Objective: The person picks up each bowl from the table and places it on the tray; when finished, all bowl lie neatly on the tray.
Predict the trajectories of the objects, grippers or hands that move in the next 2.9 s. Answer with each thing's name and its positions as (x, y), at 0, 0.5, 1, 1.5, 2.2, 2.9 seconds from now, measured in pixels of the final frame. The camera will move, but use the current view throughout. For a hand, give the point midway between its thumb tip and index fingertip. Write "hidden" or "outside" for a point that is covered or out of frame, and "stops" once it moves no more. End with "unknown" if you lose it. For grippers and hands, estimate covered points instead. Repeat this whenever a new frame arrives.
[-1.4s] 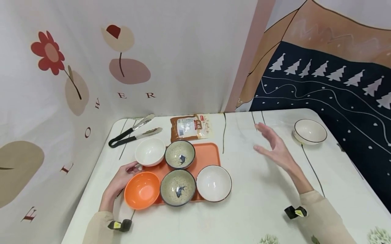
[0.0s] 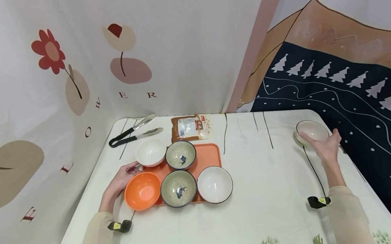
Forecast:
white bowl with dark rim: (312, 133) (312, 133) (308, 132) (290, 126) (252, 128) (221, 145)
right hand: (316, 130) (312, 132) (308, 131) (288, 125) (251, 129) (219, 144)

